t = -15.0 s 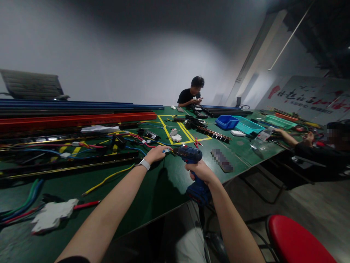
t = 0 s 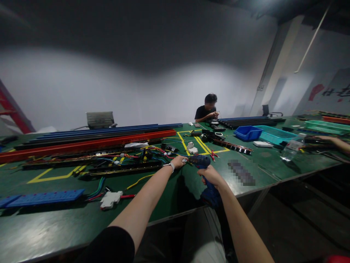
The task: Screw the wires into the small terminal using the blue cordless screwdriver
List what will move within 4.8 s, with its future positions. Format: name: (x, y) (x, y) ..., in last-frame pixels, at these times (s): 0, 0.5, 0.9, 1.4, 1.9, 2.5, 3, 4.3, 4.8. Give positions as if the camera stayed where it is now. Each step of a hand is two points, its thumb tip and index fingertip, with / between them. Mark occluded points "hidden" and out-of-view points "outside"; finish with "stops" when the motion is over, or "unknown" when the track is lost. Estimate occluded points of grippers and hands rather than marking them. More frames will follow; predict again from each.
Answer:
blue cordless screwdriver: (207, 178) (207, 178) (207, 177) (207, 178) (207, 177) (214, 173) (218, 162) stops
right hand: (199, 173)/(201, 172) (199, 173)/(201, 172) (198, 173)/(201, 172) (199, 173)/(201, 172) (198, 173)/(201, 172) (204, 164)/(206, 164) (210, 154)/(211, 157) (181, 163)/(185, 159) (180, 163)/(183, 161)

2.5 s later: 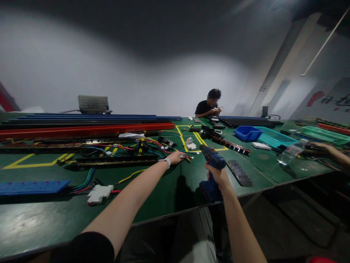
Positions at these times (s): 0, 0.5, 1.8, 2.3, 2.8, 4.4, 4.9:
blue cordless screwdriver: (214, 174) (219, 162) stops
small white terminal block: (182, 156) (182, 157) (179, 158) (177, 158) (177, 154) (127, 168) (127, 168)
long black socket strip with wires: (114, 163) (114, 163) hidden (114, 163) hidden (50, 168) (50, 168)
right hand: (205, 165)/(207, 164) (212, 154)/(212, 156) (179, 160)/(183, 155) (178, 160)/(181, 158) (175, 157)/(179, 155) (126, 172)/(133, 165) (129, 170)/(133, 166)

